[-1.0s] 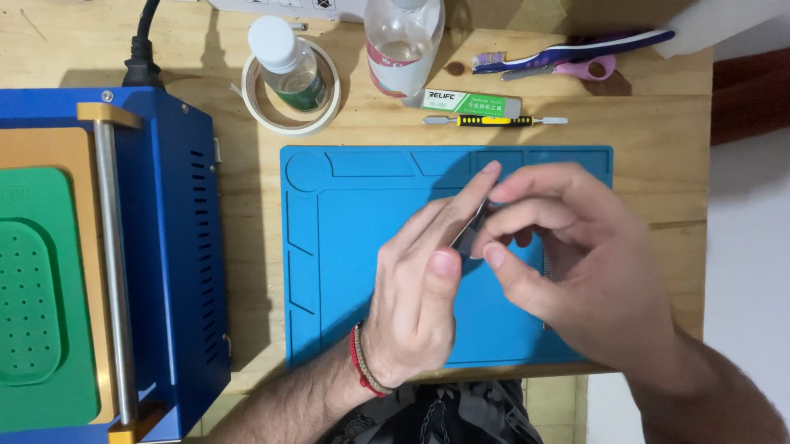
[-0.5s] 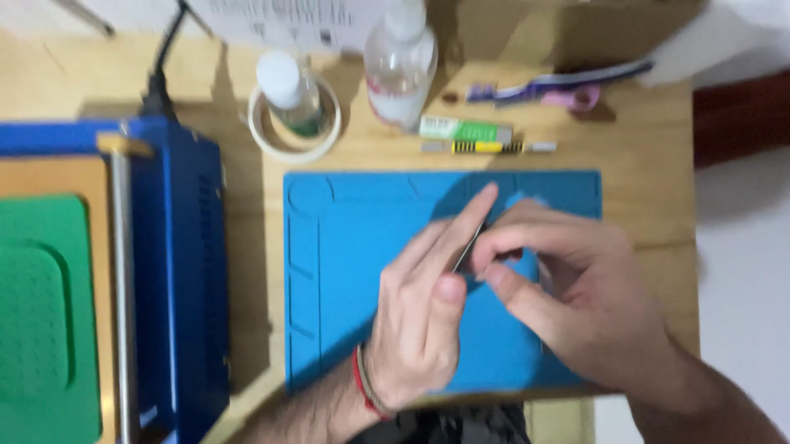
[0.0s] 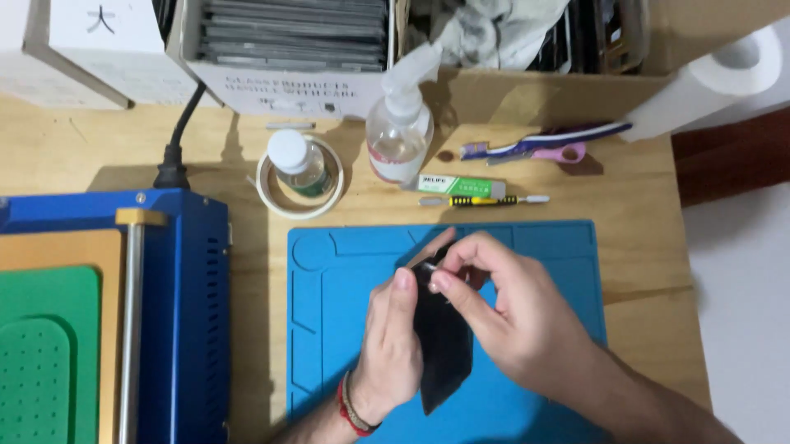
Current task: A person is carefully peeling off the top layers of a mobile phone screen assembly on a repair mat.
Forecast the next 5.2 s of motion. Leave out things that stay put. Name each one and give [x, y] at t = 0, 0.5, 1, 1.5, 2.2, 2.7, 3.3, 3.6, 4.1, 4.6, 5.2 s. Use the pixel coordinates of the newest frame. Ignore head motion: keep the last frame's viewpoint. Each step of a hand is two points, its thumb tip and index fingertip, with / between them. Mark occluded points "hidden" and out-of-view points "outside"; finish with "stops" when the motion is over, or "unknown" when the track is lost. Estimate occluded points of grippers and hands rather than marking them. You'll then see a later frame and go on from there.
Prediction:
black phone screen assembly: [442, 331] [443, 330] [460, 318] [461, 310] [458, 306] [463, 302] [458, 301] [454, 300] [467, 294] [470, 290] [474, 282]
left hand: [404, 272]/[451, 240] [406, 272]/[446, 314] [430, 286]/[448, 291] [430, 283]/[453, 264] [434, 288]/[456, 263] [436, 292]/[455, 265] [429, 287]/[453, 269] [424, 283]/[429, 314] [438, 290]/[457, 253] [445, 299]/[456, 257] [441, 293]/[451, 255]
right hand: [437, 278]/[446, 284] [442, 275]/[447, 263] [452, 277]/[449, 273] [468, 265]/[475, 268] [463, 273]/[458, 274] [453, 274]/[468, 284] [465, 262]/[473, 265] [458, 270]/[483, 235] [475, 286]/[450, 280] [463, 270]/[473, 277] [456, 259]/[471, 268]

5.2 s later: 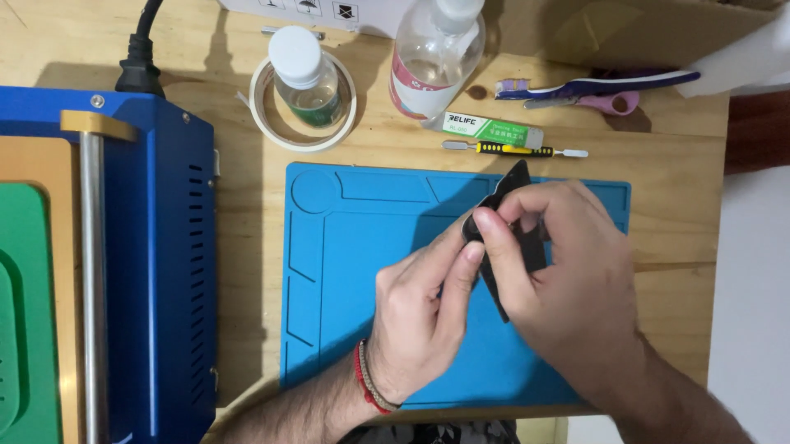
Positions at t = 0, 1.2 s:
left hand: [471, 252]/[484, 209] [470, 306]/[501, 226]
right hand: [489, 214]/[505, 226] [485, 241]/[506, 256]

